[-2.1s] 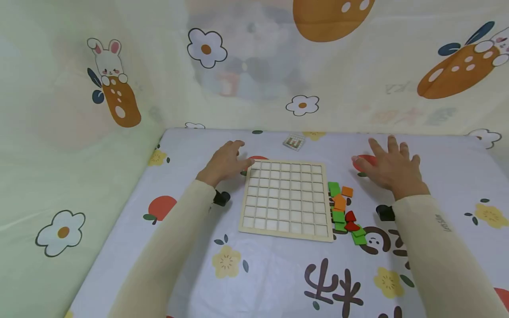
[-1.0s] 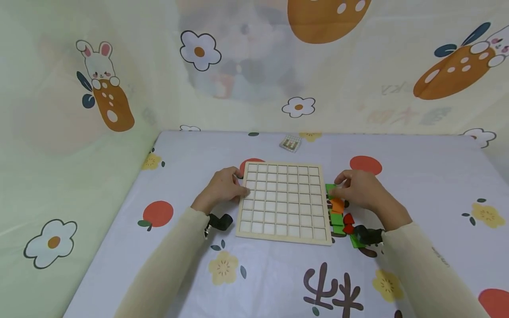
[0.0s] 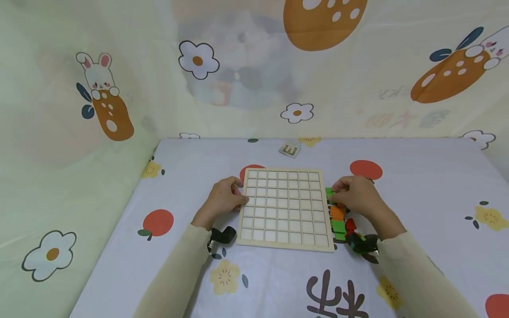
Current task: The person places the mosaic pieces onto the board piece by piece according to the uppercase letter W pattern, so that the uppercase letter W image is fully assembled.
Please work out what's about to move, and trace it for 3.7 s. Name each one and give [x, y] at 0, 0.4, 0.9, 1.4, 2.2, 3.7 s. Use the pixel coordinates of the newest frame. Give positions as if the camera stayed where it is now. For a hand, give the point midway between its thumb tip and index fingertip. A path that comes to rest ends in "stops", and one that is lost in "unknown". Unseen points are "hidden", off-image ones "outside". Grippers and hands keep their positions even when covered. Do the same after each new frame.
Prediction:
green square mosaic tile: [329, 193] [329, 193] [327, 196] [322, 197] [317, 190] [308, 182]
right hand: [336, 194] [336, 191] [331, 193] [328, 197] [326, 190] [315, 179]

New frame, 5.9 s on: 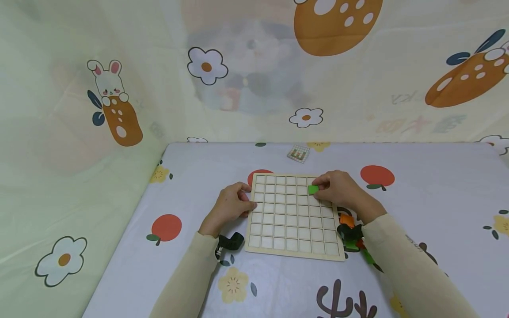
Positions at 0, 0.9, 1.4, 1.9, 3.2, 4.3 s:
orange square mosaic tile: hidden hidden hidden [355, 203] [353, 203] [331, 200]
right hand: [319, 189] [319, 186] [336, 187] [357, 200] [356, 201] [338, 201]

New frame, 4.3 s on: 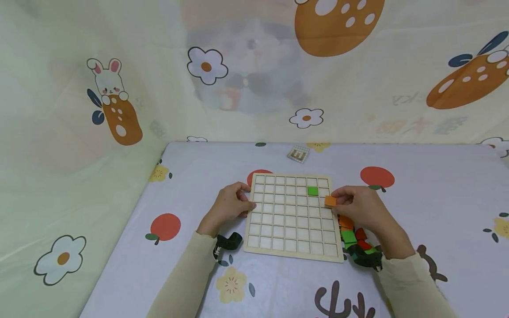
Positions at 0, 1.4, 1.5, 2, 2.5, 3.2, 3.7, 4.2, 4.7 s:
orange square mosaic tile: [330, 201] [314, 201] stops
right hand: [337, 202] [321, 201] [320, 201] [321, 201] [321, 200] [320, 200] [338, 193] [347, 196] [347, 199]

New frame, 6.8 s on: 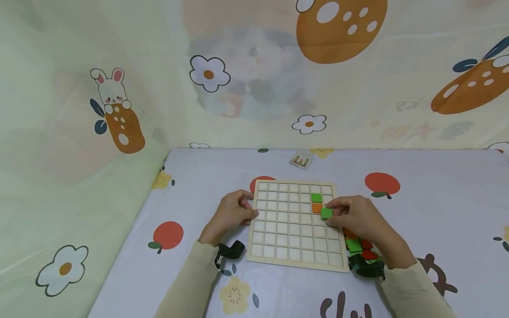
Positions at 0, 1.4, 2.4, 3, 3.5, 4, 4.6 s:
right hand: [332, 213] [325, 218] [330, 209] [356, 221] [351, 217] [330, 203] [326, 206]

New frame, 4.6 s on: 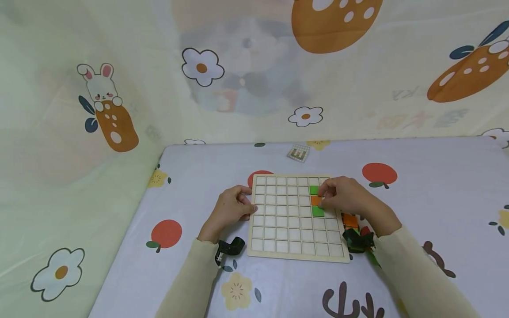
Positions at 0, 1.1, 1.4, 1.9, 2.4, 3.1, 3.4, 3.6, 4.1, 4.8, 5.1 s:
green square mosaic tile: [317, 211] [316, 211] [315, 210] [318, 210] [318, 214] [319, 221] stops
right hand: [325, 199] [322, 207] [321, 208] [324, 210] [325, 213] [326, 221] [326, 222] [326, 222] [325, 222] [324, 200] [323, 199]

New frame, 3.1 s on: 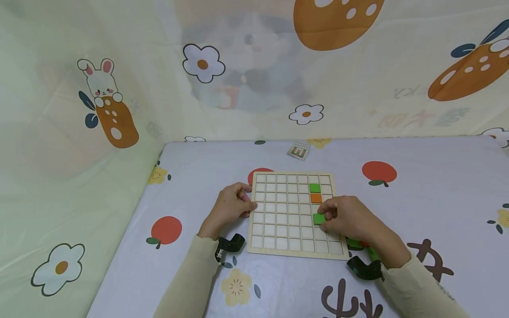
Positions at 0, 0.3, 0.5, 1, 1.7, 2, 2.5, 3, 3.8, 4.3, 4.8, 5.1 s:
right hand: [326, 219] [326, 220] [326, 220] [325, 220] [324, 198] [323, 197] [323, 200] [323, 198] [322, 194] [323, 198] [325, 201] [324, 204]

